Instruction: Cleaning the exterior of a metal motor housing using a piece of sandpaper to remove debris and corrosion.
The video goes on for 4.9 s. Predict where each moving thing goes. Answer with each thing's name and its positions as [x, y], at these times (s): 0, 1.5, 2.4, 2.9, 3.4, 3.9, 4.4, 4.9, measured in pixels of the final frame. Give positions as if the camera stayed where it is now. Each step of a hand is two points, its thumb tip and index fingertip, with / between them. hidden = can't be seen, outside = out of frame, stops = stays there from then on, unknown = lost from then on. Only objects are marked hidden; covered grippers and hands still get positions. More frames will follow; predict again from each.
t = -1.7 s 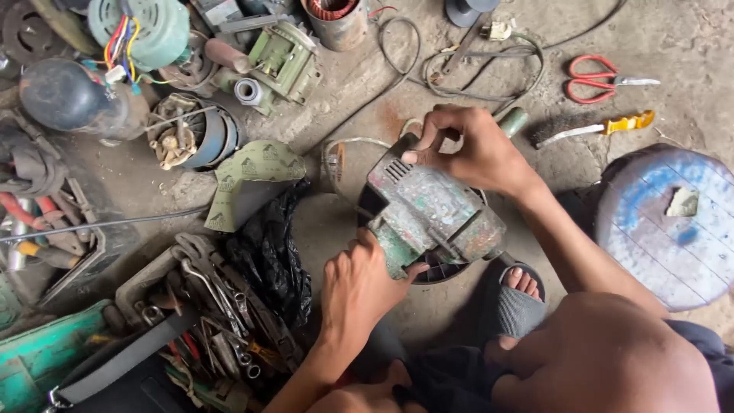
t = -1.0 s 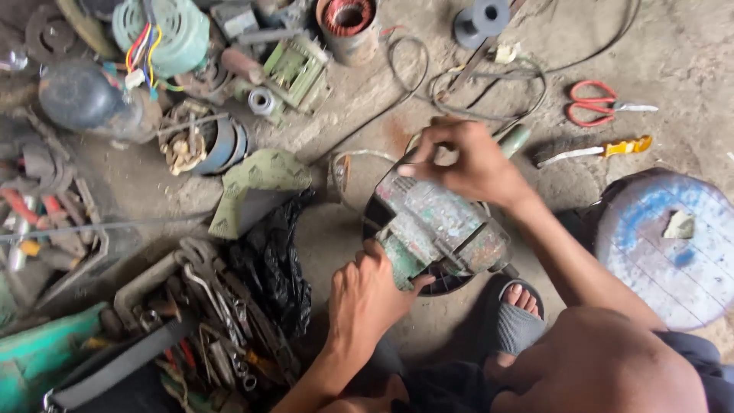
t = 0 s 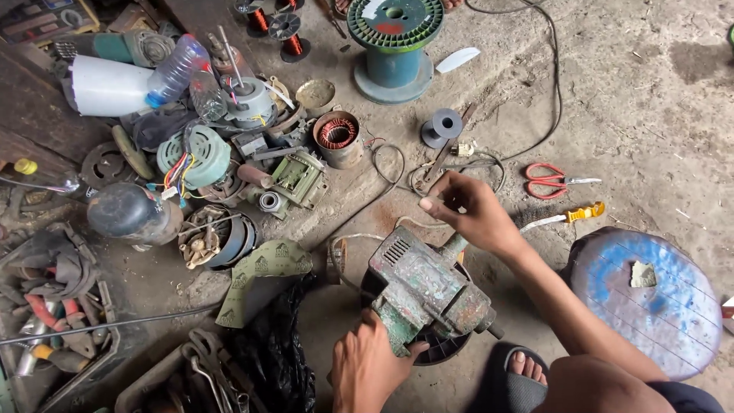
small folded piece of sandpaper: [429, 196] [409, 277] [377, 264] [399, 250] [395, 275] [436, 268] [399, 258] [386, 255]
left hand: [423, 343]/[363, 319] [426, 337]/[384, 327] [423, 336]/[374, 325] [426, 343]/[378, 322] [425, 335]/[374, 325] stops
right hand: [423, 206]/[439, 208] [407, 286]/[424, 277] [379, 270]/[386, 260] [404, 257]/[410, 250] [397, 279]/[414, 275] [436, 276]/[454, 269] [399, 268]/[418, 258] [392, 257]/[395, 249]

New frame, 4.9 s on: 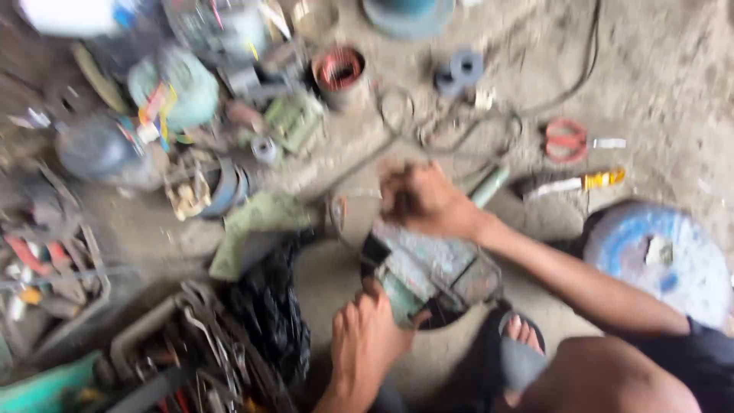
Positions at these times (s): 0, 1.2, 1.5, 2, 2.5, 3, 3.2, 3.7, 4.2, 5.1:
small folded piece of sandpaper: [385, 216] [379, 205] [384, 205] [401, 224] [388, 206] [383, 206] [401, 229] [429, 234] [441, 224] [432, 223]
left hand: [423, 312]/[367, 291] [418, 314]/[360, 292] [418, 313]/[362, 294] [416, 313]/[355, 286] [413, 313]/[351, 284] [411, 315]/[348, 285] [412, 312]/[354, 283] stops
right hand: [392, 218]/[395, 210] [379, 211]/[382, 186] [381, 211]/[396, 203] [404, 236]/[409, 226] [379, 215]/[388, 194] [381, 214]/[392, 201] [402, 239]/[412, 225] [423, 254]/[424, 241] [434, 242]/[434, 223] [428, 241]/[427, 217]

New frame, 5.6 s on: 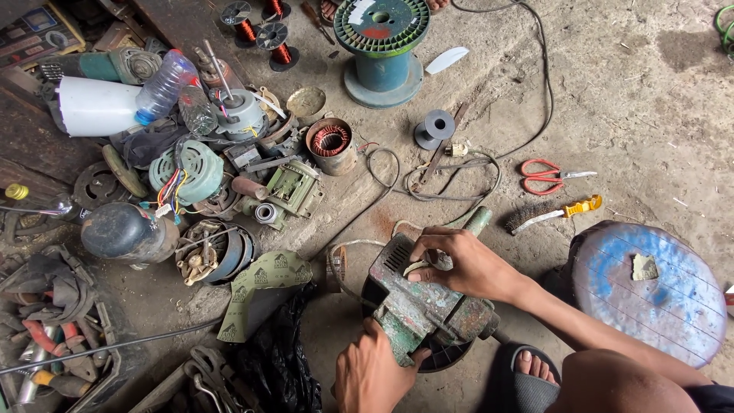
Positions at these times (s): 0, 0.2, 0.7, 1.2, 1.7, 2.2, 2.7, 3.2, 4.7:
small folded piece of sandpaper: [415, 267] [409, 263] [414, 271] [421, 286] [404, 287] [389, 281] [424, 299] [428, 298] [423, 306]
right hand: [413, 282]/[415, 262] [410, 280]/[410, 256] [416, 277]/[417, 265] [421, 300]/[440, 286] [404, 296]/[416, 286] [391, 289]/[407, 277] [428, 311]/[443, 302] [431, 311]/[453, 300] [425, 316]/[444, 308]

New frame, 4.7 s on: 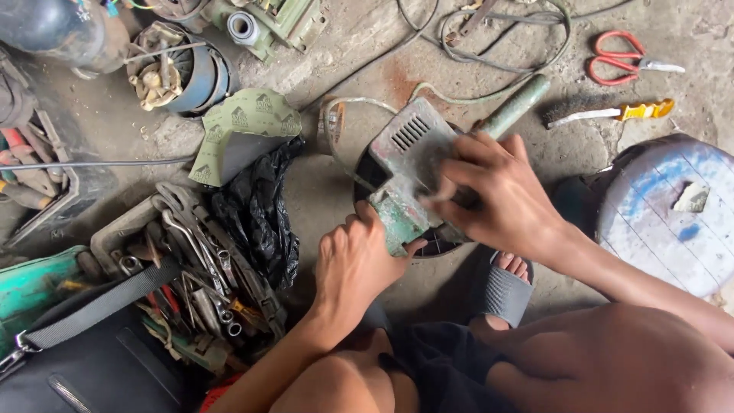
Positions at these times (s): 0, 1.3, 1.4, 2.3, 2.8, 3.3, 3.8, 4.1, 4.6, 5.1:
worn green-grey metal motor housing: [432, 178] [437, 180] [438, 180] [430, 198] [422, 194] stops
small folded piece of sandpaper: [429, 197] [438, 195] [438, 194] [394, 171] [391, 189] [412, 196] [407, 185] [407, 192] [396, 188] [381, 176]
left hand: [418, 239]/[353, 209] [415, 239]/[364, 223] [416, 241]/[366, 223] [418, 245]/[357, 220] [404, 248]/[348, 213] [408, 246]/[348, 218] [409, 250]/[351, 222] [407, 252]/[346, 218] [405, 253]/[346, 231] [405, 251]/[356, 232]
right hand: [429, 208]/[454, 204] [443, 205]/[450, 187] [444, 207]/[448, 189] [404, 169]/[411, 160] [400, 193]/[414, 184] [413, 206]/[424, 170] [402, 202]/[420, 181] [400, 207]/[411, 186] [403, 198]/[405, 182] [386, 182]/[388, 165]

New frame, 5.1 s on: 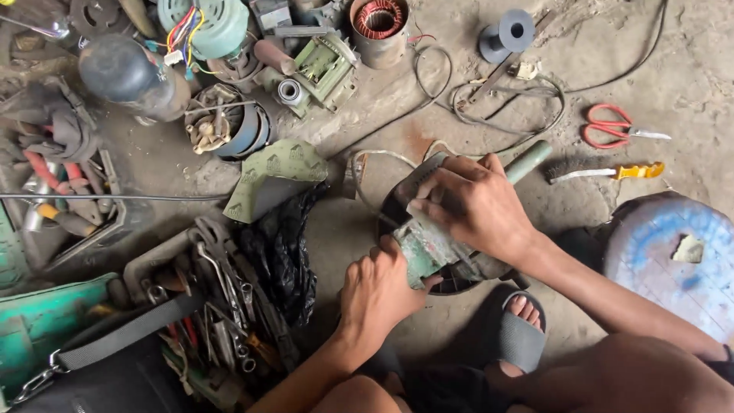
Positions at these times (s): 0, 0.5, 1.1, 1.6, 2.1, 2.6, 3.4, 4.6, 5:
small folded piece of sandpaper: [415, 205] [442, 223] [421, 205] [443, 225] [419, 206] [433, 214] [443, 224] [411, 204] [416, 191]
left hand: [430, 276]/[386, 257] [434, 273]/[388, 244] [436, 275]/[385, 239] [434, 275]/[386, 241] [431, 276]/[377, 245] [427, 274]/[384, 261] [421, 271]/[383, 245] [429, 279]/[376, 241] [423, 284]/[369, 241]
right hand: [420, 210]/[422, 196] [445, 236]/[450, 221] [430, 213]/[434, 193] [447, 237]/[451, 221] [429, 211]/[431, 199] [436, 219]/[443, 209] [444, 235]/[448, 223] [416, 212]/[418, 196] [417, 198]/[427, 185]

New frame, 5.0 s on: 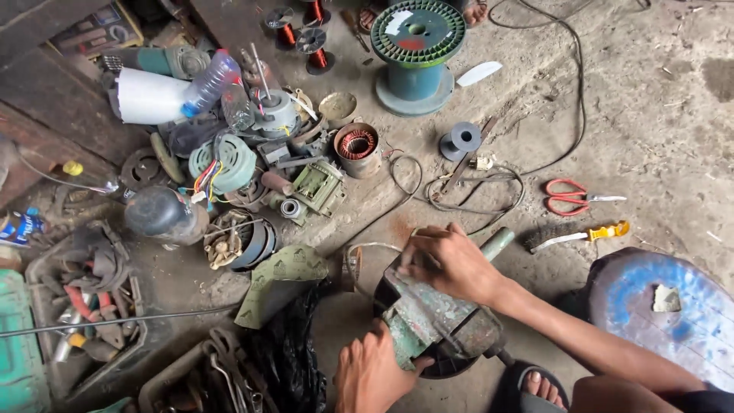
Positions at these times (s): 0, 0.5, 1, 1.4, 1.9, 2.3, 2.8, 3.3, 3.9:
worn green-grey metal motor housing: [438, 307] [433, 309] [433, 312] [432, 310] [437, 319] [421, 310] [413, 314] [406, 317] [430, 319]
small folded piece of sandpaper: [403, 271] [415, 307] [401, 290] [397, 289] [406, 302] [414, 307] [409, 294] [413, 301] [419, 309]
left hand: [428, 360]/[373, 322] [424, 360]/[371, 332] [425, 363]/[371, 329] [423, 362]/[369, 330] [428, 365]/[372, 335] [422, 365]/[372, 346] unknown
right hand: [404, 276]/[411, 264] [420, 318]/[422, 308] [408, 298]/[407, 290] [405, 299]/[405, 288] [410, 308]/[415, 299] [430, 314]/[420, 301] [421, 314]/[427, 305] [411, 295]/[405, 285] [431, 330]/[425, 315]

